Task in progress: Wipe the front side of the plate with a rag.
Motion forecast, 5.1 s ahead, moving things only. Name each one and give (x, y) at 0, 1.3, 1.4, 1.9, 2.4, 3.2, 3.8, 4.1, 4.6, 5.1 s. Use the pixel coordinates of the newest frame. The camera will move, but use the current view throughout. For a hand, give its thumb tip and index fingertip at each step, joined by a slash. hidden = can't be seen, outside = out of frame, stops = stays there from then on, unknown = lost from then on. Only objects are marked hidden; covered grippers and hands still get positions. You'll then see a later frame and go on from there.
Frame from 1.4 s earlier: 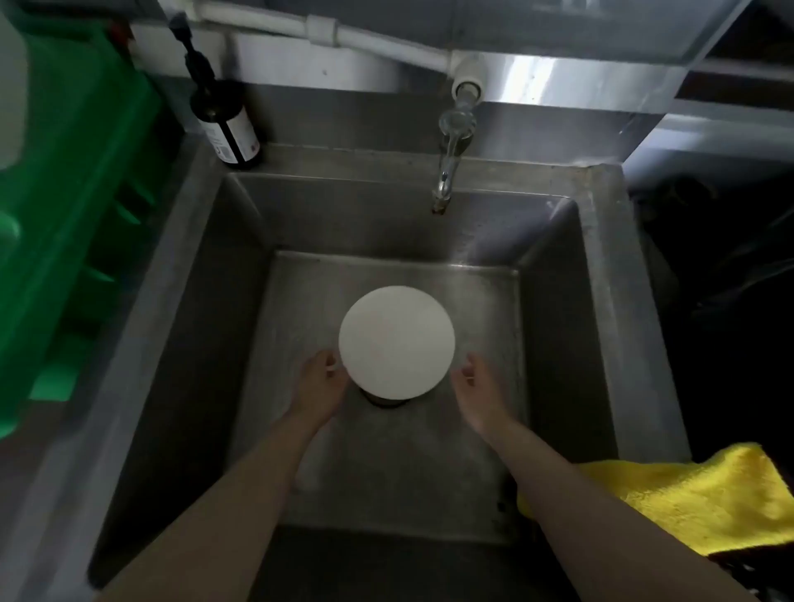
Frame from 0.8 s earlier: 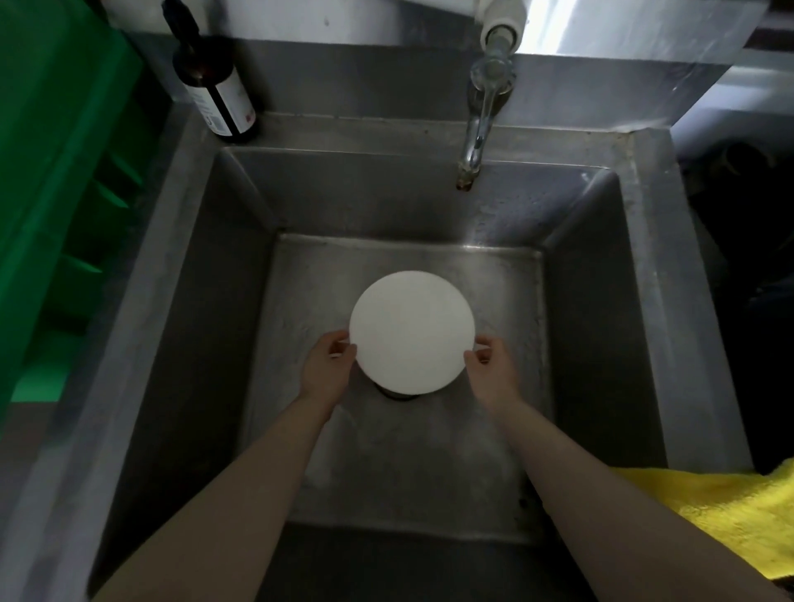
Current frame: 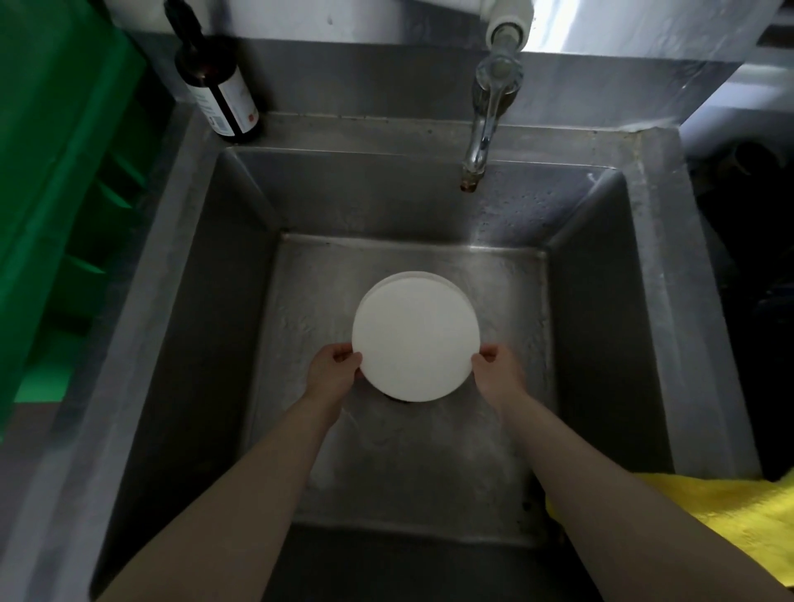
white round plate: (416, 339) (445, 449) (452, 461) (478, 517) (492, 531) (416, 525) (410, 525) (406, 533) (383, 545) (448, 587)
yellow rag with black trim: (720, 519) (720, 519) (720, 519) (720, 519) (720, 519) (720, 519) (737, 512) (744, 523) outside outside
left hand: (356, 357)/(355, 352) (368, 453)/(377, 448) (371, 466)/(380, 461) (392, 532)/(395, 499) (391, 537)/(409, 515) (300, 504)/(322, 490) (302, 503)/(323, 492) (287, 518)/(312, 497) (247, 533)/(269, 508) (285, 532)/(325, 535)
right hand: (476, 358)/(476, 354) (522, 450)/(521, 444) (535, 462)/(537, 458) (576, 562)/(573, 538) (598, 592)/(597, 573) (581, 515)/(570, 477) (599, 528)/(595, 503) (588, 527)/(582, 513) (617, 543)/(557, 512) outside

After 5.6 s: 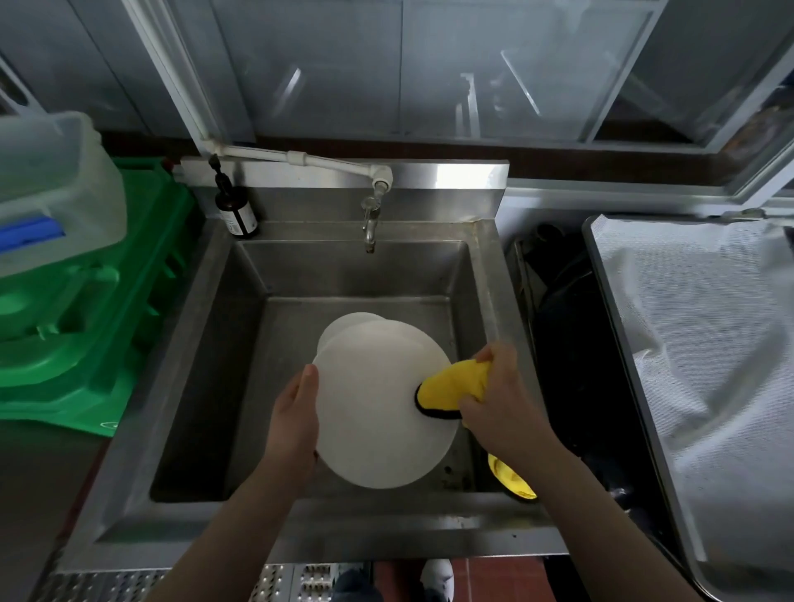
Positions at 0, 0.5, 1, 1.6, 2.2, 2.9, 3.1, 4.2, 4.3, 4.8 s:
white round plate: (385, 403) (396, 410) (401, 420) (404, 428) (388, 423) (385, 428) (392, 430) (391, 429) (389, 426) (392, 421)
yellow rag with black trim: (459, 390) (453, 372) (440, 374) (392, 381) (412, 383) (433, 418) (422, 417) (405, 421) (417, 422) (438, 433)
left hand: (310, 364)/(332, 362) (328, 362)/(354, 369) (354, 365)/(372, 384) (363, 365)/(379, 385) (348, 373)/(365, 385) (342, 379)/(360, 388) (354, 382)/(369, 397) (354, 381)/(372, 394) (349, 379)/(369, 390) (346, 381)/(367, 388)
right hand: (470, 399)/(475, 363) (466, 373)/(469, 349) (454, 365)/(451, 342) (388, 369)/(386, 349) (425, 368)/(421, 348) (450, 393)/(447, 377) (438, 387)/(435, 366) (414, 388)/(409, 369) (429, 392)/(423, 375) (455, 404)/(449, 391)

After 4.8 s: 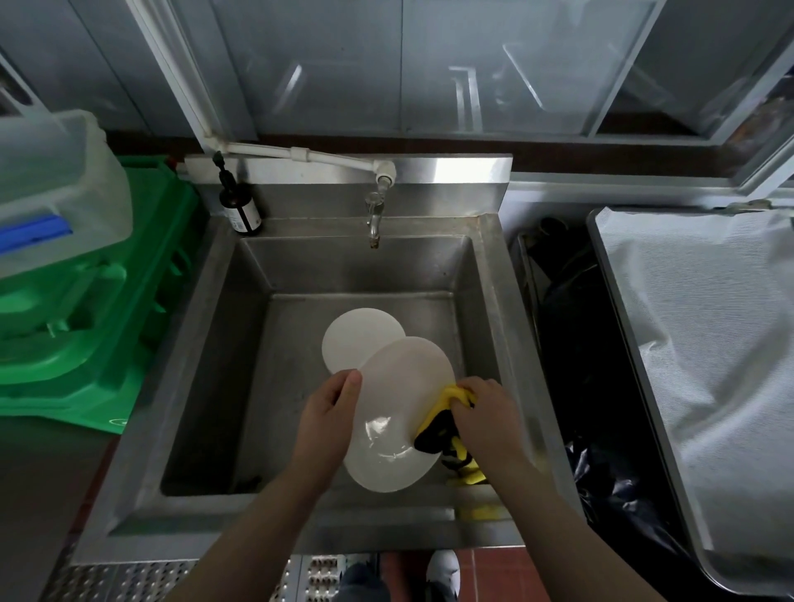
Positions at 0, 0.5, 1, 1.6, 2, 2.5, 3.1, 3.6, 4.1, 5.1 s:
white round plate: (398, 413) (401, 415) (415, 416) (398, 410) (392, 406) (389, 408) (385, 407) (397, 411) (406, 403) (388, 395)
yellow rag with black trim: (444, 425) (412, 423) (384, 428) (394, 428) (422, 441) (430, 442) (437, 425) (428, 421) (372, 411) (405, 422)
left hand: (353, 374)/(373, 381) (366, 379)/(384, 382) (362, 377)/(384, 378) (348, 370)/(369, 392) (335, 368)/(360, 389) (326, 374)/(353, 376) (321, 377)/(348, 378) (334, 383)/(361, 387) (340, 387)/(365, 388) (326, 380)/(351, 379)
right hand: (460, 396)/(455, 384) (420, 386)/(416, 371) (381, 378)/(378, 369) (403, 391)/(398, 378) (432, 406)/(425, 396) (447, 408)/(442, 391) (430, 445)/(439, 398) (430, 429)/(430, 405) (371, 414)/(368, 392) (408, 426)/(402, 396)

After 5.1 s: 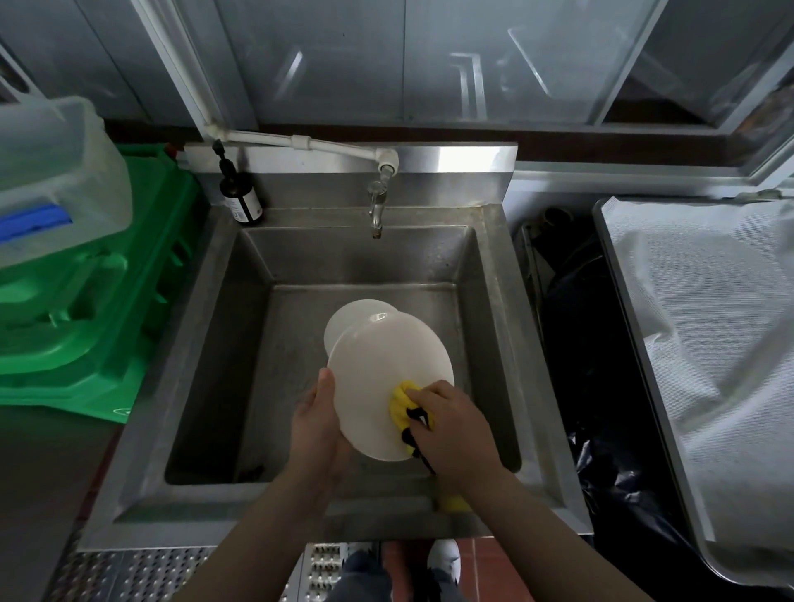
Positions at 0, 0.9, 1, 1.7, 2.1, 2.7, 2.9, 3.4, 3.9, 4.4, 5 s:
white round plate: (391, 386) (389, 385) (391, 385) (402, 383) (383, 386) (361, 383) (359, 380) (356, 379) (369, 372) stops
yellow rag with black trim: (407, 413) (406, 421) (394, 423) (369, 429) (393, 434) (423, 433) (418, 433) (387, 445) (350, 443) (384, 444) (431, 439)
left hand: (328, 371)/(353, 370) (327, 371)/(354, 367) (331, 371)/(359, 370) (334, 371)/(361, 374) (320, 369)/(347, 372) (295, 368)/(317, 368) (289, 372)/(312, 369) (293, 374)/(321, 372) (299, 370)/(326, 370) (299, 369)/(323, 368) (297, 374)/(315, 369)
right hand: (410, 417)/(404, 387) (406, 414)/(407, 392) (394, 418)/(394, 393) (367, 428)/(360, 402) (386, 431)/(386, 407) (421, 429)/(421, 406) (416, 428)/(416, 403) (384, 440)/(384, 419) (346, 445)/(338, 416) (383, 448)/(376, 426) (422, 435)/(423, 409)

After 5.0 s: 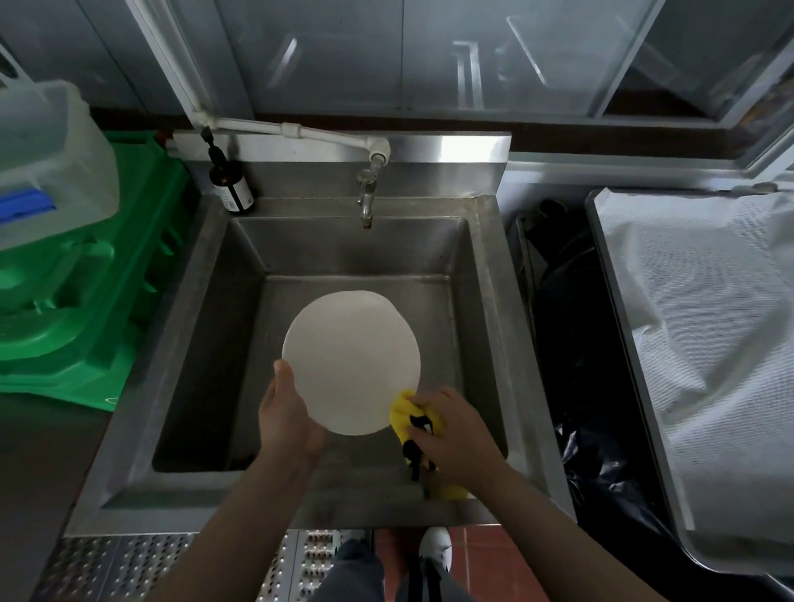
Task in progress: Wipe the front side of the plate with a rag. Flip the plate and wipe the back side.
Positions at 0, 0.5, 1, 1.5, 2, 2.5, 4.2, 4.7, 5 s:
white round plate: (351, 364) (367, 368) (379, 370) (389, 374) (396, 378) (402, 379) (407, 411) (408, 411) (405, 406)
yellow rag with black trim: (414, 428) (498, 416) (525, 405) (521, 411) (515, 413) (543, 393) stops
left hand: (282, 363)/(300, 358) (294, 361)/(316, 359) (308, 359)/(332, 357) (319, 360)/(344, 353) (325, 360)/(353, 355) (331, 360)/(359, 357) (344, 356)/(376, 361) (345, 356)/(372, 361) (340, 357)/(366, 359)
right hand: (407, 424)/(409, 399) (507, 376)/(535, 388) (559, 371)/(579, 368) (544, 380)/(555, 389) (523, 378)/(538, 363) (466, 350)/(447, 366) (460, 370)/(458, 355) (475, 366)/(468, 355) (493, 367)/(485, 358)

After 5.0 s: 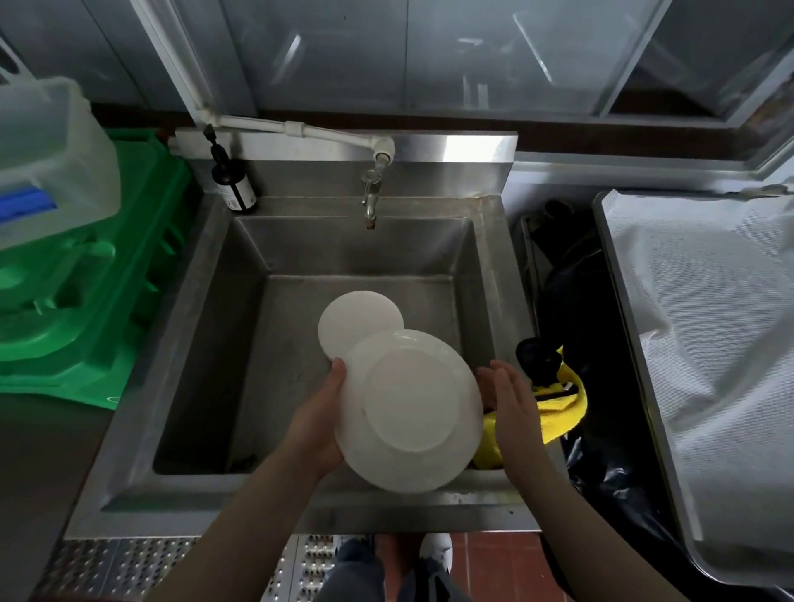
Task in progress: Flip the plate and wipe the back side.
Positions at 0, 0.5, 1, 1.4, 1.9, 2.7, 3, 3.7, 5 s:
white round plate: (408, 411) (396, 405) (396, 407) (394, 409) (388, 415) (387, 416) (389, 414) (385, 413) (377, 428)
yellow rag with black trim: (548, 400) (523, 415) (511, 426) (513, 429) (512, 429) (508, 394) (487, 390) (460, 389) (391, 378)
left hand: (343, 361)/(370, 363) (330, 360)/(356, 364) (331, 362)/(355, 365) (325, 363)/(351, 368) (320, 364)/(343, 370) (319, 365)/(343, 375) (327, 362)/(349, 373) (332, 364)/(357, 378) (360, 371)/(379, 388)
right hand: (498, 372)/(490, 362) (552, 380)/(582, 370) (508, 411)/(538, 387) (509, 483)/(496, 428) (525, 465)/(517, 444) (523, 371)/(494, 363) (496, 354)/(474, 354) (449, 397)/(462, 332) (386, 368)/(385, 340)

